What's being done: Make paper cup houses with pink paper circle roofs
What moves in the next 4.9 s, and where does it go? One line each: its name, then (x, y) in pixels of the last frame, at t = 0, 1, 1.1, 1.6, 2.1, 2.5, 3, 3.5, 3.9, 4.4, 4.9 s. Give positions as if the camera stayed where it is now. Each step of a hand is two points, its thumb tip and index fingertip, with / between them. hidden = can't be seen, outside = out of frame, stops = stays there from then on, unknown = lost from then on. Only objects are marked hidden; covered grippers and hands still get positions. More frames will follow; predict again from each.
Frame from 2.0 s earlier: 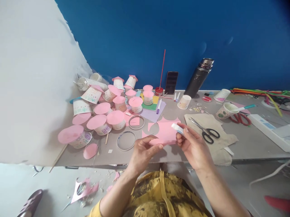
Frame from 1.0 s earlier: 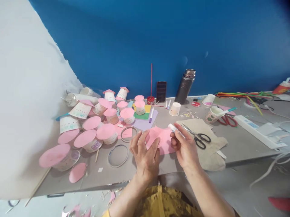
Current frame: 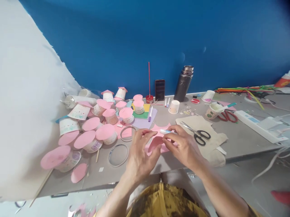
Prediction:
white glue stick: (166, 132) (164, 131) (165, 129) (169, 143) (168, 145) (169, 146) (168, 148) (170, 149) (169, 150) (172, 148) (173, 143)
pink paper circle: (156, 143) (156, 149) (156, 149) (155, 146) (155, 149) (156, 151) (156, 153) (157, 159) (156, 158) (155, 154) (158, 153)
left hand: (156, 144)/(157, 134) (157, 141)/(156, 143) (157, 140)/(157, 143) (153, 138)/(153, 141) (155, 139)/(156, 142) (156, 141)/(156, 145) (157, 145)/(156, 146) (160, 150)/(159, 149) (158, 149)/(158, 147) (156, 143)/(155, 147) (159, 142)/(159, 147)
right hand: (165, 138)/(163, 141) (162, 139)/(160, 138) (162, 138)/(160, 134) (167, 146)/(164, 142) (166, 148)/(161, 144) (168, 149)/(163, 143) (168, 152)/(162, 146) (169, 150)/(163, 148) (168, 153)/(163, 148) (171, 153)/(167, 143) (161, 148)/(164, 142)

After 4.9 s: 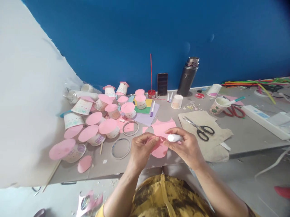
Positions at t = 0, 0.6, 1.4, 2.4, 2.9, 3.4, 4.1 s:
white glue stick: (175, 138) (178, 139) (172, 150) (197, 117) (171, 108) (174, 105) (188, 92)
pink paper circle: (159, 147) (161, 149) (160, 153) (166, 126) (165, 120) (165, 121) (164, 135)
left hand: (161, 137)/(160, 141) (160, 137)/(160, 141) (161, 141)/(161, 145) (167, 128)/(167, 129) (164, 117)/(165, 119) (163, 116)/(164, 118) (166, 131)/(157, 130)
right hand: (163, 142)/(166, 137) (165, 139)/(168, 142) (165, 145)/(166, 149) (189, 117)/(189, 124) (165, 114)/(170, 116) (168, 106)/(172, 112) (180, 96)/(182, 91)

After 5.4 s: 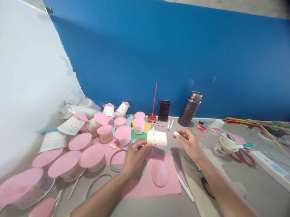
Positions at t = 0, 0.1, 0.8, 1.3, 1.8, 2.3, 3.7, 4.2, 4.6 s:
white glue stick: (180, 136) (180, 136) (180, 141) (180, 141) (176, 145) (179, 143) (183, 140) (179, 143) (176, 148)
white decorated paper cup: (157, 139) (157, 138) (159, 145) (159, 147) (158, 147) (161, 152) (159, 153) (155, 148) (155, 146)
left hand: (150, 143)/(152, 147) (150, 144)/(152, 147) (153, 147)/(154, 152) (153, 145)/(154, 149) (152, 147)/(152, 152) (155, 151)/(154, 157) (153, 148)/(152, 149) (149, 146)/(147, 144) (150, 144)/(148, 146)
right hand: (175, 134)/(177, 134) (175, 136)/(175, 133) (176, 142)/(176, 140) (176, 144)/(177, 142) (173, 147)/(173, 145) (176, 146)/(177, 144) (177, 142)/(179, 140) (174, 147)/(176, 144) (172, 149)/(173, 148)

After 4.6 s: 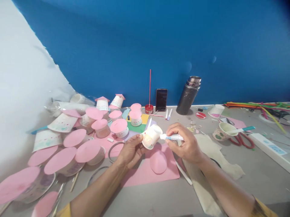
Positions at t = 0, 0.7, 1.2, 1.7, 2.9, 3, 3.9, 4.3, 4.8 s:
white glue stick: (172, 137) (176, 134) (179, 132) (185, 122) (182, 122) (184, 120) (179, 122) (162, 139) (157, 144)
pink paper circle: (159, 162) (159, 162) (159, 162) (159, 162) (159, 162) (159, 162) (155, 146) (149, 142) (153, 145)
white decorated paper cup: (152, 137) (158, 144) (157, 143) (156, 134) (167, 129) (172, 127) (174, 128) stops
left hand: (146, 135)/(144, 138) (154, 144)/(151, 148) (149, 140)/(146, 143) (148, 135)/(147, 137) (159, 125)/(158, 127) (160, 133)/(156, 131) (153, 145)/(157, 144) (148, 144)/(150, 137) (153, 149)/(155, 150)
right hand: (168, 139)/(169, 138) (172, 136)/(173, 134) (174, 137)/(176, 134) (190, 112)/(186, 120) (174, 128)/(176, 124) (175, 126)/(180, 124) (176, 123)/(175, 121) (161, 140)/(159, 138) (156, 144)/(154, 142)

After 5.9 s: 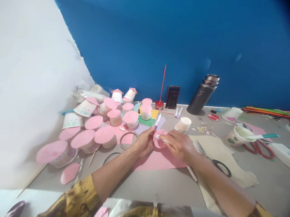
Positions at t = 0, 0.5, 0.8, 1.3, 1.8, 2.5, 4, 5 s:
white glue stick: (162, 139) (162, 141) (164, 140) (167, 137) (169, 135) (166, 138) (165, 137) (167, 136)
left hand: (155, 125)/(157, 132) (160, 128)/(166, 133) (159, 127)/(166, 133) (158, 134)/(156, 138) (160, 136)/(158, 140) (159, 138)/(160, 126) (161, 136)/(152, 141) (162, 143)/(165, 138)
right hand: (166, 139)/(160, 139) (165, 141)/(160, 140) (163, 140)/(161, 138) (165, 137)/(164, 136) (166, 134)/(167, 133) (164, 138)/(162, 135) stops

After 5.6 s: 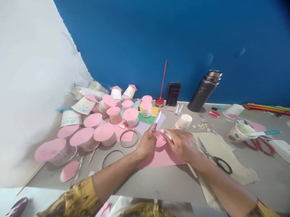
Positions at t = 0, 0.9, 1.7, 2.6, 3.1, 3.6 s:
white glue stick: (167, 135) (164, 138) (174, 127) (174, 129) (174, 129) hidden
pink paper circle: (160, 139) (160, 139) (160, 137) (156, 128) (156, 128) (151, 126)
white decorated paper cup: (184, 122) (184, 122) (184, 122) (184, 122) (184, 120) (164, 135)
left hand: (158, 140)/(156, 125) (162, 132)/(166, 132) (157, 134)/(158, 126) (152, 127)/(155, 125) (152, 125)/(154, 126) (149, 121)/(152, 118)
right hand: (166, 134)/(165, 133) (163, 138)/(162, 136) (172, 127)/(172, 126) (182, 127)/(186, 118) (182, 121)/(186, 114) (162, 139)/(163, 128)

